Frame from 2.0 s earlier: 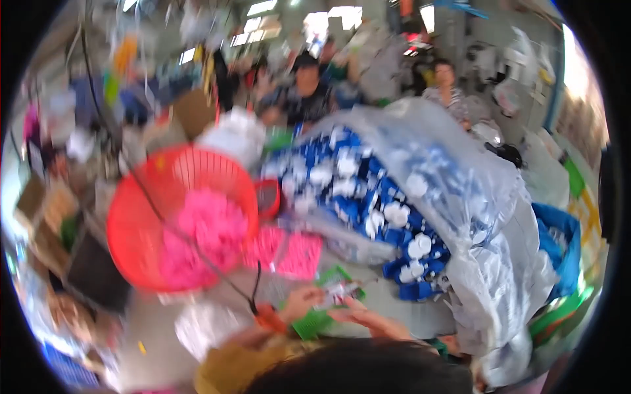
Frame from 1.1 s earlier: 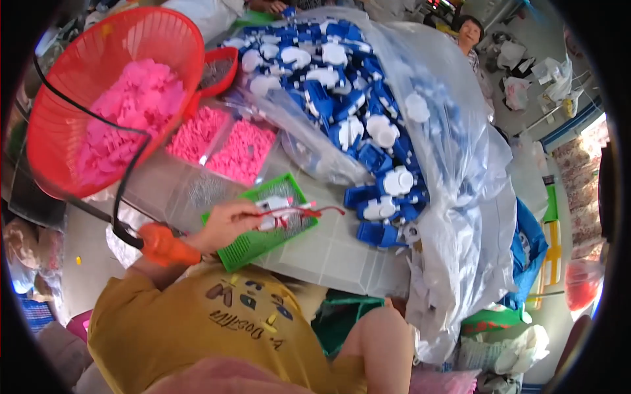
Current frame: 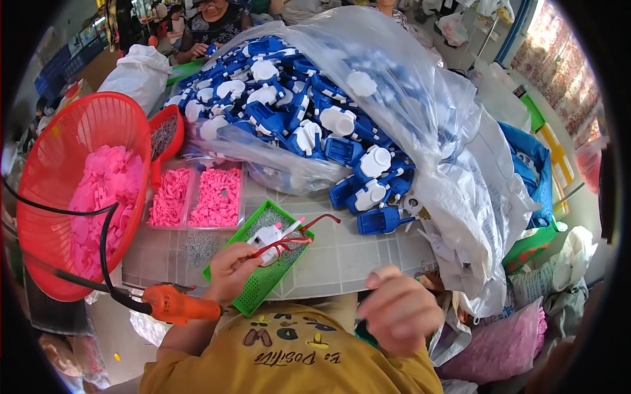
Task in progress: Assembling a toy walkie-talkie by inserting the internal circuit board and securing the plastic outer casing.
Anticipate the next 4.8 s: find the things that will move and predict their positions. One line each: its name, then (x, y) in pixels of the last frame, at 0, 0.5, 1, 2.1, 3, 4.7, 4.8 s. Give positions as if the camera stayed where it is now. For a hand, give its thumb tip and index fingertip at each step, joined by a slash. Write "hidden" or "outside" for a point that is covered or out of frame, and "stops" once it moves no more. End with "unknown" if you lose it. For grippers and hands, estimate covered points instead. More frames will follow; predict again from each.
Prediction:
red-framed eyeglasses: (286, 244) (283, 243) (281, 249) (262, 209) (285, 218) (286, 199) (285, 199)
left hand: (256, 261)/(255, 255) (255, 260)/(254, 253) (258, 266)/(257, 257) (237, 241)/(235, 236) (244, 224)/(245, 219) (248, 205)/(248, 200) (245, 210)/(246, 203)

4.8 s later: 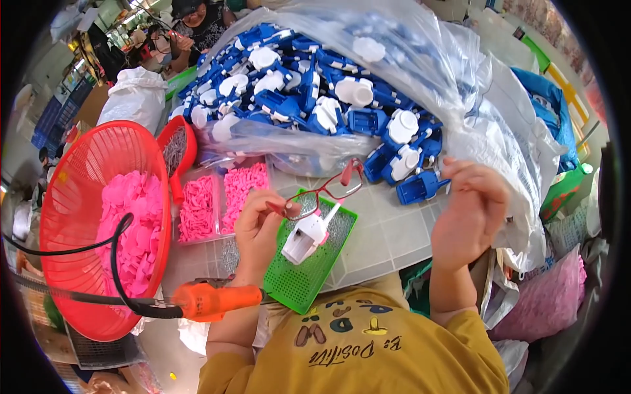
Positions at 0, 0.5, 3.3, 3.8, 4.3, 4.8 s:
red-framed eyeglasses: (321, 190) (331, 219) (368, 236) (365, 239) (355, 203) (351, 182)
left hand: (281, 211)/(281, 204) (302, 226)/(301, 218) unknown
right hand: (464, 194)/(466, 175) (485, 226)/(498, 222) (380, 203)/(372, 207) (376, 206)/(368, 209) (387, 175)/(375, 177) (385, 154)/(375, 153)

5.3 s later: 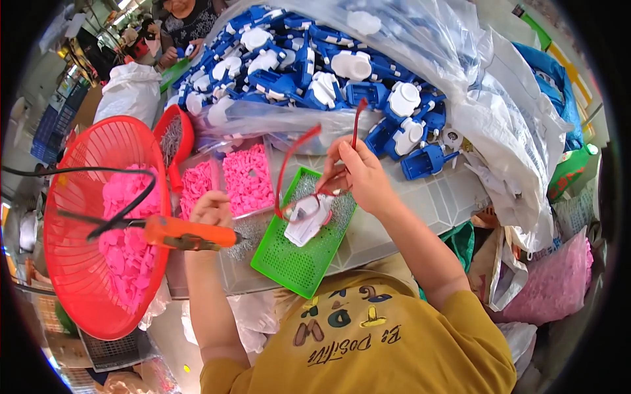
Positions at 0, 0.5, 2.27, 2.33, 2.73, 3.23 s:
red-framed eyeglasses: (317, 193) (373, 189) (359, 266) (363, 289) (389, 327) (512, 393)
left hand: (213, 212)/(222, 197) (239, 247)/(238, 240) (190, 308)/(184, 286) (185, 319)/(175, 300) (222, 374)/(176, 334) unknown
right hand: (343, 144)/(331, 151) (423, 149)/(407, 157) (512, 247)/(525, 257) (525, 270)/(539, 277) (543, 313)/(564, 311) unknown

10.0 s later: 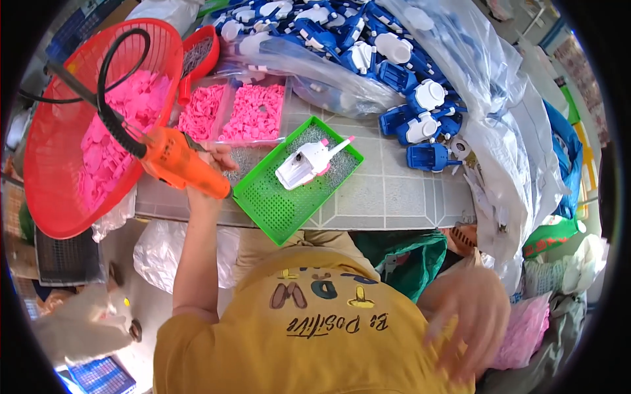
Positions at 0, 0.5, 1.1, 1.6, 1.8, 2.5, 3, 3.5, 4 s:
left hand: (203, 146)/(222, 146) (199, 135)/(217, 141) (212, 139)/(231, 150) (208, 143)/(231, 155) (215, 142)/(237, 154) (218, 131)/(234, 141) (246, 134)/(252, 140) (300, 143)/(301, 130) (308, 183)/(307, 142)
right hand: (487, 345)/(469, 361) (515, 374)/outside (504, 368)/outside (511, 366)/outside (509, 365)/outside outside (503, 315)/(493, 314) (403, 176)/(402, 173) (383, 165)/(382, 161)

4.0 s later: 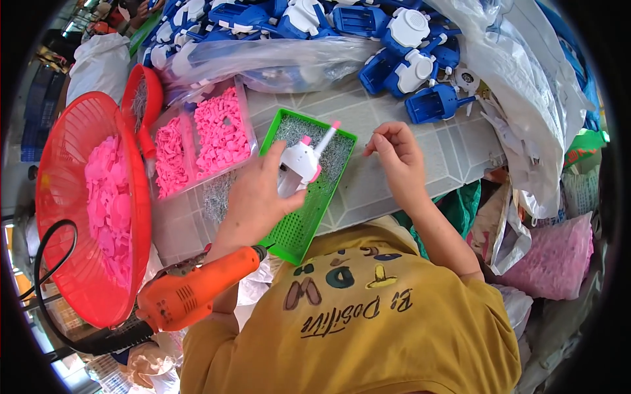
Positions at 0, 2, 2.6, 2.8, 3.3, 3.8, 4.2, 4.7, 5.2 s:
white and pink toy walkie-talkie: (298, 167) (309, 133) (308, 128) (309, 131) (288, 125) (298, 126) (312, 131) (318, 143) (321, 146)
left hand: (299, 191)/(279, 147) (312, 177)/(276, 144) (282, 168)/(288, 157) (281, 174)/(287, 164) (278, 167)/(259, 142) (277, 162)/(279, 138) (295, 162)/(316, 147) (320, 170)/(298, 111) (317, 155)/(308, 121)
right hand: (376, 138)/(374, 133) (335, 119)/(317, 104) (340, 114)/(308, 97) (332, 120)/(295, 102) (312, 110)/(285, 97) (313, 119)/(305, 95) (310, 149)/(314, 93) (306, 181)/(319, 110) (308, 185)/(325, 111)

